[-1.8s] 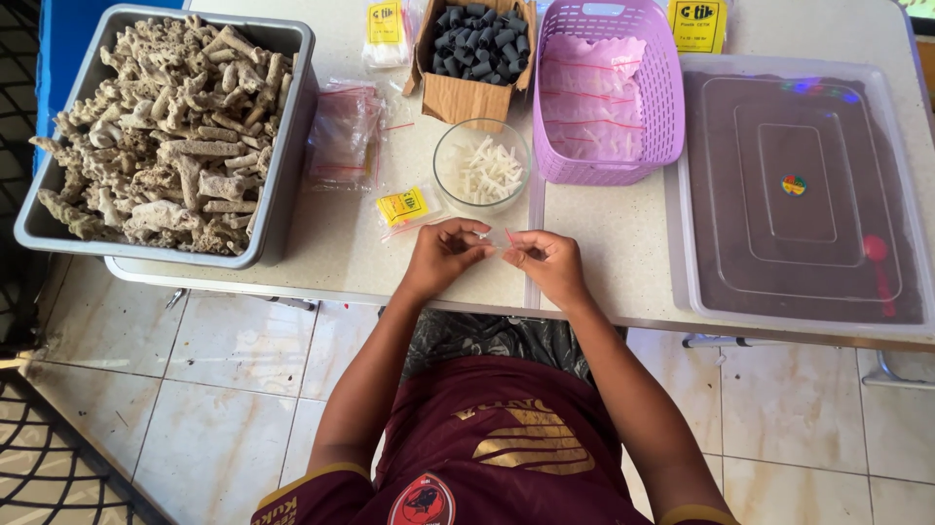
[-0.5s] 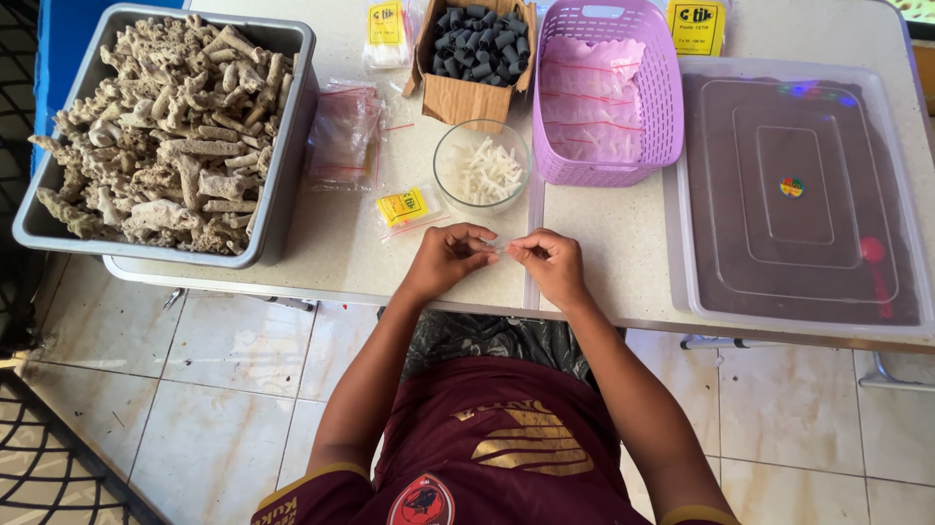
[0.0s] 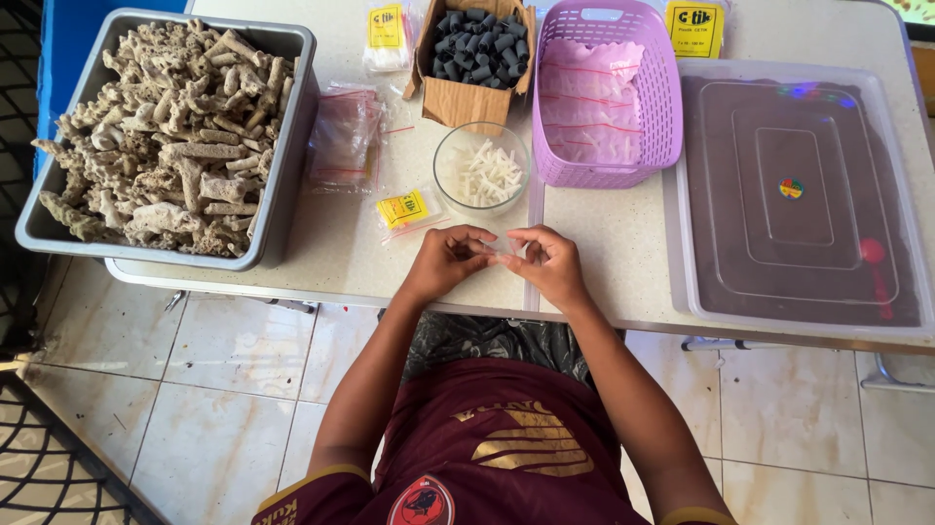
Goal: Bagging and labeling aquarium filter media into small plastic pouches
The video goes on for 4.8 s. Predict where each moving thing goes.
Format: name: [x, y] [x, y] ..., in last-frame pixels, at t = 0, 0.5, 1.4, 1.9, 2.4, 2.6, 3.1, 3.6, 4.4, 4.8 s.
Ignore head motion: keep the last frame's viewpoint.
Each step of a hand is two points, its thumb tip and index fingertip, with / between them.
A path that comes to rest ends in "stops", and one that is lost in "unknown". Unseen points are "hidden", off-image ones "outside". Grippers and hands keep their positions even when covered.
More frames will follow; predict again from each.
small clear zip pouch: [500, 248] [499, 249] [505, 246] [500, 245] [499, 248] [498, 249] [509, 242] [645, 143] [604, 147] [604, 141]
left hand: [496, 265]/[497, 241] [495, 266]/[498, 243] [496, 258]/[498, 240] [492, 249]/[495, 237] [492, 254]/[496, 243] [492, 253]/[496, 245] [488, 238]/[490, 229] [494, 241]/[495, 230] stops
right hand: [500, 259]/[508, 236] [508, 248]/[508, 244] [516, 237]/[514, 235] [503, 254]/[506, 241] [502, 254]/[503, 247] [505, 253]/[503, 244] [526, 238]/[528, 228] [672, 139]/[668, 129] [621, 150]/[609, 143] [629, 129]/[616, 119]

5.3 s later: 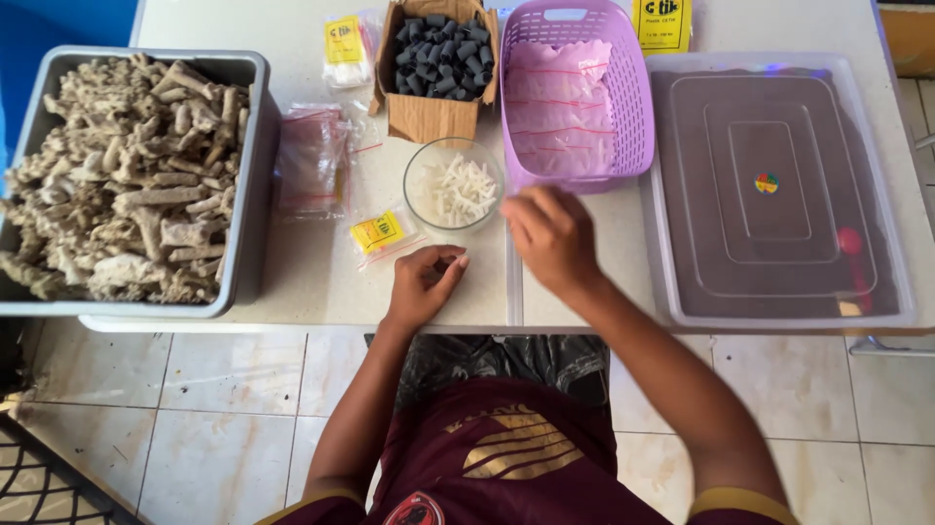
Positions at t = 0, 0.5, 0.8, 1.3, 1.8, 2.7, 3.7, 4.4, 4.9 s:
yellow-labeled pack of small pouches: [383, 235] [381, 232] [381, 228] [374, 219] stops
small clear zip pouch: hidden hidden hidden hidden hidden [388, 250] [472, 270] stops
left hand: [465, 260]/[463, 252] [401, 265]/[392, 257] [383, 255]/[386, 248] [380, 242]/[389, 233] [381, 234]/[382, 234] [400, 251]/[406, 253] [481, 271]/[466, 252] [488, 278]/[481, 269] [483, 278]/[481, 270]
right hand: [508, 203]/[507, 209] [497, 252]/[494, 250] [498, 246]/[498, 246] [500, 246]/[498, 246] [500, 247]/[498, 246] [499, 247]/[497, 247] [478, 274]/[479, 276] stops

